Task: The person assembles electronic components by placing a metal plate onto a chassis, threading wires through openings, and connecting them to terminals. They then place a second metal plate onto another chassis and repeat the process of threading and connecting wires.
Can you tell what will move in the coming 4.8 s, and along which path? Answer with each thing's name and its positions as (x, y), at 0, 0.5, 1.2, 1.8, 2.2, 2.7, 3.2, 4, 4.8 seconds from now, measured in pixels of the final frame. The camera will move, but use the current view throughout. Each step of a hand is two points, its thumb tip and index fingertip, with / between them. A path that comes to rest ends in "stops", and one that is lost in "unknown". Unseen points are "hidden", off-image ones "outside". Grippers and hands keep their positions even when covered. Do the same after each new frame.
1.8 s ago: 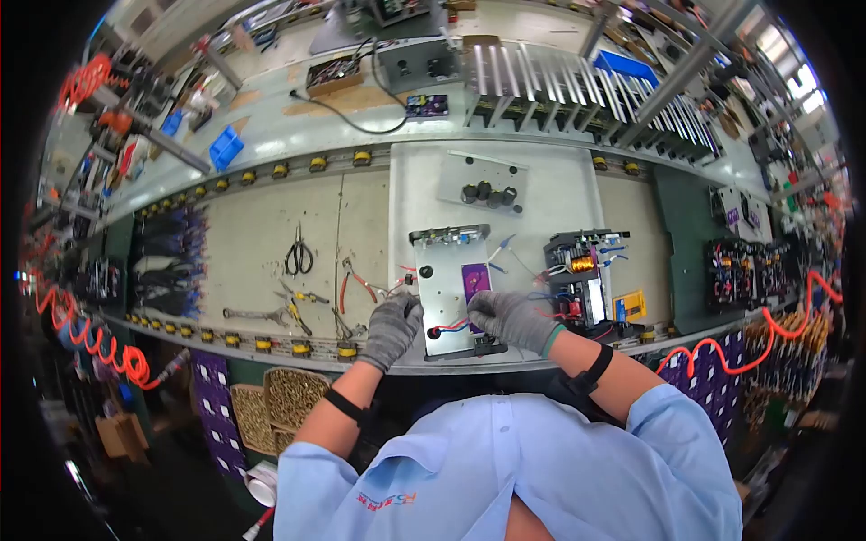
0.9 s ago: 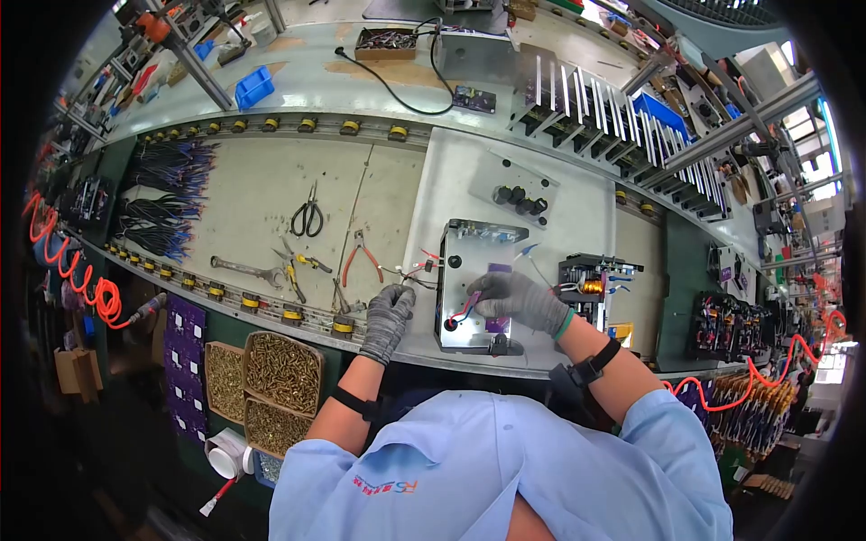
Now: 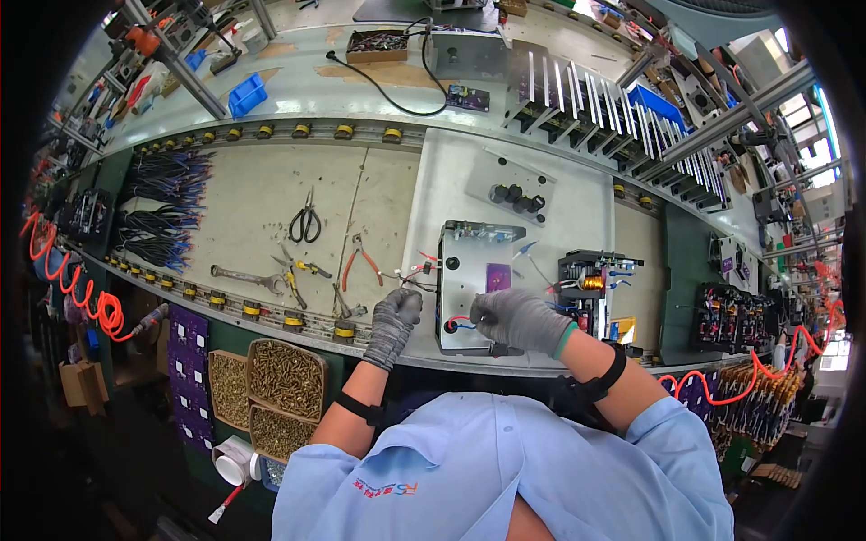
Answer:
red wire: (463, 318) (475, 312) (467, 309) (468, 310) hidden hidden hidden (507, 325) (503, 316)
left hand: (419, 296)/(419, 300) (436, 289)/(437, 290) (435, 288)/(438, 291) (436, 291)/(437, 291) (471, 303)/(472, 291) (488, 310)/(476, 311) (488, 321)/(480, 317) (490, 327)/(487, 321) (482, 318)/(476, 311)
right hand: (482, 327)/(481, 320) (497, 306)/(498, 300) (484, 298)/(487, 293) (487, 311)/(494, 306) (474, 300)/(479, 291) (482, 292)/(486, 269) (492, 309)/(499, 304) (499, 345)/(508, 325) (501, 310)/(509, 301)

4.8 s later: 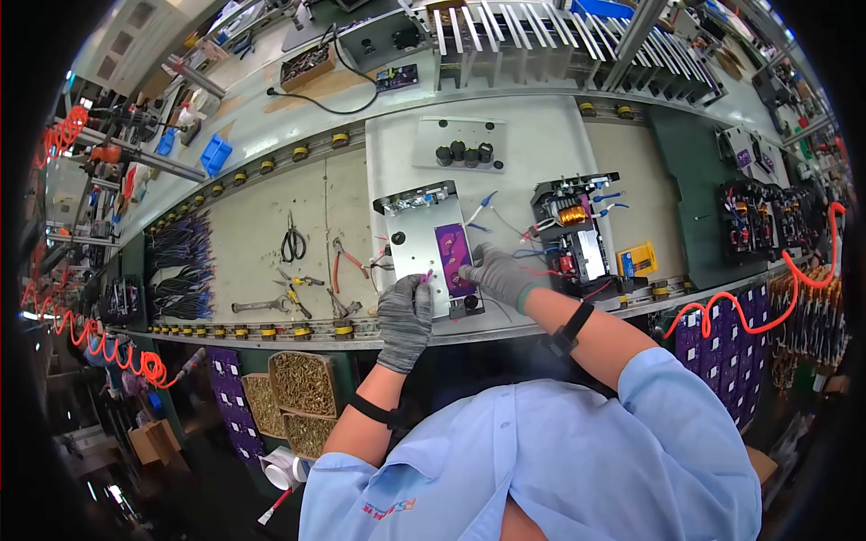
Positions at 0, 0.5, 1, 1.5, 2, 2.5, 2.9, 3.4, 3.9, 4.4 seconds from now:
chassis with metal plate and purple circuit board: (429, 250) (429, 250) (418, 253) (421, 253) (428, 250) (440, 247) stops
red wire: (429, 279) (424, 279) (408, 271) stops
blue wire: hidden hidden (421, 279) (419, 284) (418, 288) (417, 293) (413, 271) (388, 258) (379, 271) (371, 284)
left hand: (422, 285)/(418, 280) (423, 286)/(421, 280) (368, 289)/(369, 286) (409, 287)/(417, 295) (423, 287)/(425, 297) (417, 279)/(419, 293) (410, 279)/(402, 277) (387, 267)/(381, 257) (417, 259)/(436, 272) (423, 303)/(440, 294)
right hand: (459, 272)/(473, 260) (465, 270)/(474, 270) (438, 333)/(427, 303) (461, 325)/(453, 314) (479, 325)/(477, 308) (485, 321)/(478, 305) (483, 321)/(478, 303) (490, 325)/(488, 308) stops

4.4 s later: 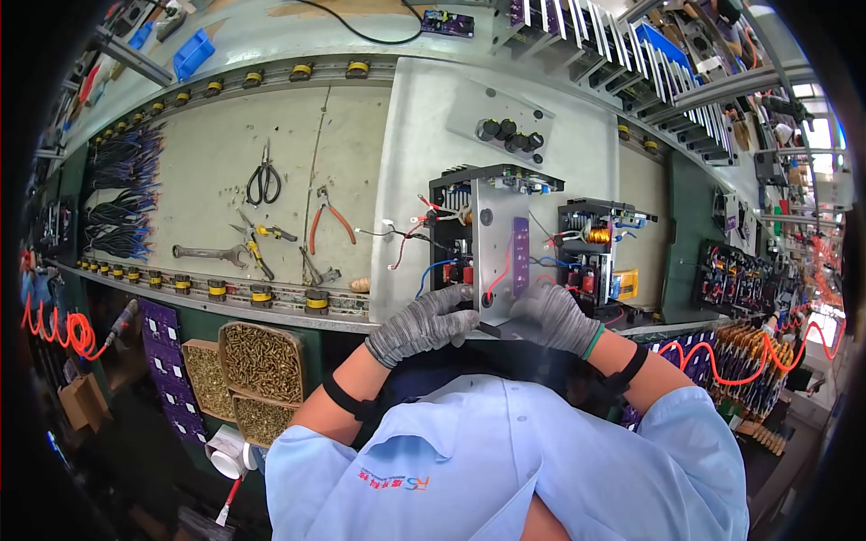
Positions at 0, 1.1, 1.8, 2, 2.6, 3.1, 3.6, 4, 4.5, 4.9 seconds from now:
chassis with metal plate and purple circuit board: (491, 246) (498, 246) (497, 247) (496, 246) (498, 245) (491, 241) (468, 243) stops
red wire: (502, 273) (513, 292) (506, 290) (508, 294) (513, 295) (430, 300) (404, 290) (407, 264) (399, 301) (392, 297)
blue wire: (430, 269) (430, 269) (430, 269) (430, 269) (430, 269) (430, 269) (430, 269) (358, 237) (416, 318) (418, 302)
thin black and red leads with white connectors: (402, 234) (402, 234) (402, 234) (402, 234) (402, 234) (402, 234) (402, 234) (393, 226) (385, 242) (385, 242)
left hand: (479, 315)/(485, 300) (487, 319)/(485, 303) (483, 327)/(489, 310) (489, 316)/(488, 314) (495, 314)/(492, 316) (424, 299)/(422, 301) (402, 261)/(415, 265) (392, 225)/(398, 230) (353, 296)/(362, 294) (349, 275)/(351, 280)
right hand: (514, 334)/(518, 317) (520, 331)/(520, 313) (518, 329)/(522, 313) (517, 329)/(524, 314) (517, 330)/(526, 314) (515, 327)/(519, 315) (475, 329)/(481, 315) stops

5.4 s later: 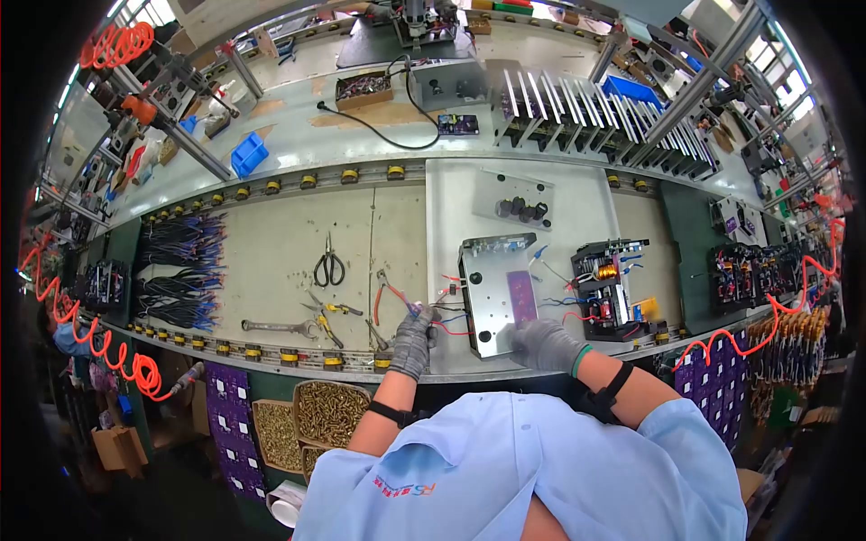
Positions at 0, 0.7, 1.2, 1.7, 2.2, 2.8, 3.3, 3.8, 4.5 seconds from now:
red wire: (448, 329) (455, 316) (460, 307) (452, 305) (461, 318) (464, 342) (466, 341) (449, 325) hidden
blue wire: (449, 318) hidden hidden hidden hidden (424, 323) (417, 338) (417, 331) (417, 318)
left hand: (430, 308)/(434, 313) (469, 323)/(476, 316) (464, 314)/(468, 309) (438, 296)/(441, 288) (454, 301)/(464, 302) (454, 354)/(459, 349) (455, 356)/(461, 354) (443, 335)/(453, 335) (463, 352)/(466, 346)
right hand: (516, 358)/(523, 348) (515, 356)/(520, 346) (489, 336)/(489, 310) (448, 315)/(459, 309) (449, 287)/(453, 289) (454, 326)/(454, 317) (444, 274)/(444, 272) (445, 334)/(438, 324) (471, 350)/(482, 339)

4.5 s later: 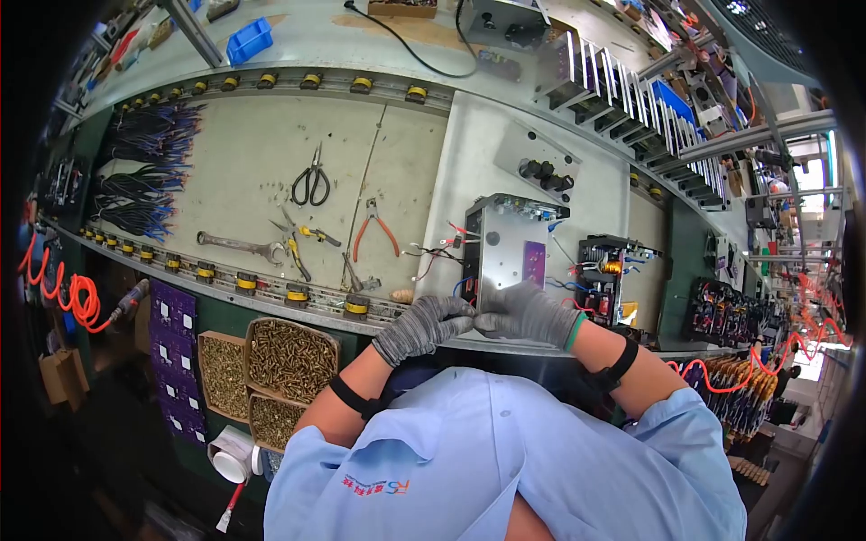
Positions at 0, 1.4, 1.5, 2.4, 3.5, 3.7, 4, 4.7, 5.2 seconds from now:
chassis with metal plate and purple circuit board: (511, 262) (512, 265) (513, 264) (533, 279) (517, 268) (528, 268) (536, 271) (516, 267) (513, 270)
red wire: hidden hidden hidden (516, 301) (492, 286) stops
blue wire: (457, 288) hidden hidden hidden hidden hidden hidden (511, 287) (511, 287)
thin black and red leads with white connectors: (434, 253) (434, 253) (434, 253) (434, 253) (443, 252) (421, 230) (457, 227) (470, 242) hidden
left hand: (471, 324)/(470, 316) (474, 315)/(478, 312) (467, 305)/(475, 299) (502, 303)/(485, 289) (445, 242)/(453, 261) (435, 228)/(442, 238) (465, 235)/(468, 231) (484, 243)/(479, 247) (488, 233)/(482, 242)
right hand: (480, 323)/(489, 311) (501, 324)/(508, 303) (502, 326)/(509, 304) (542, 311)/(545, 307) (509, 342)/(507, 327) (524, 340)/(520, 318) (484, 241)/(486, 225) (498, 276)/(511, 259) (493, 276)/(505, 251)

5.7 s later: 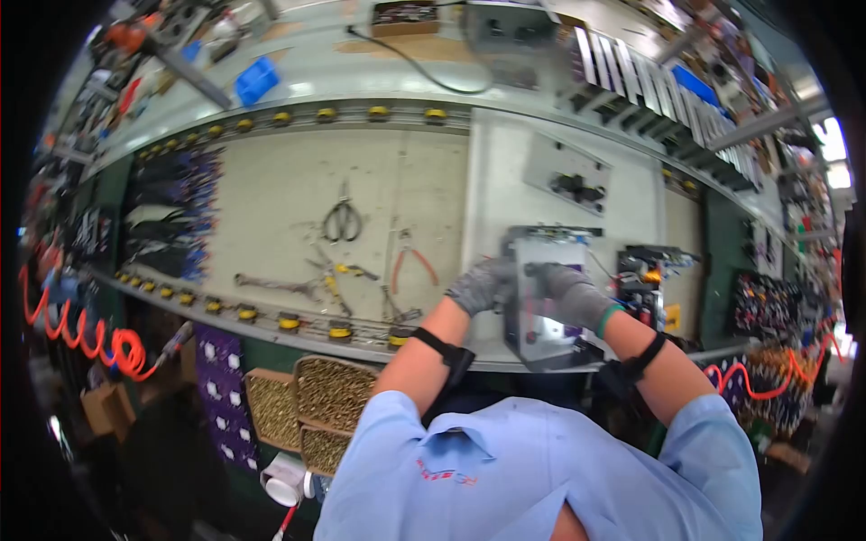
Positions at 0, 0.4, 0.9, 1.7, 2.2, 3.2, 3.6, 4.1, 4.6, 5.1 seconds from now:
thin black and red leads with white connectors: hidden hidden (522, 271) (543, 277) (537, 281) (543, 281) (543, 280) (539, 279) stops
left hand: (521, 272)/(524, 273) (524, 263)/(525, 265) (518, 266)/(522, 269) (503, 270)/(501, 268) (532, 262)/(522, 269) (460, 302)/(455, 296) (509, 307)/(513, 280) (511, 272)/(506, 266) (521, 286)/(521, 278) (522, 272)/(521, 259)
right hand: (531, 305)/(534, 273) (531, 309)/(543, 281) (530, 303)/(545, 283) (555, 279)/(550, 285) (536, 306)/(535, 302) (546, 302)/(545, 295) (545, 303)/(543, 292) (541, 300)/(538, 297) (534, 311)/(535, 300) (527, 318)/(534, 300)

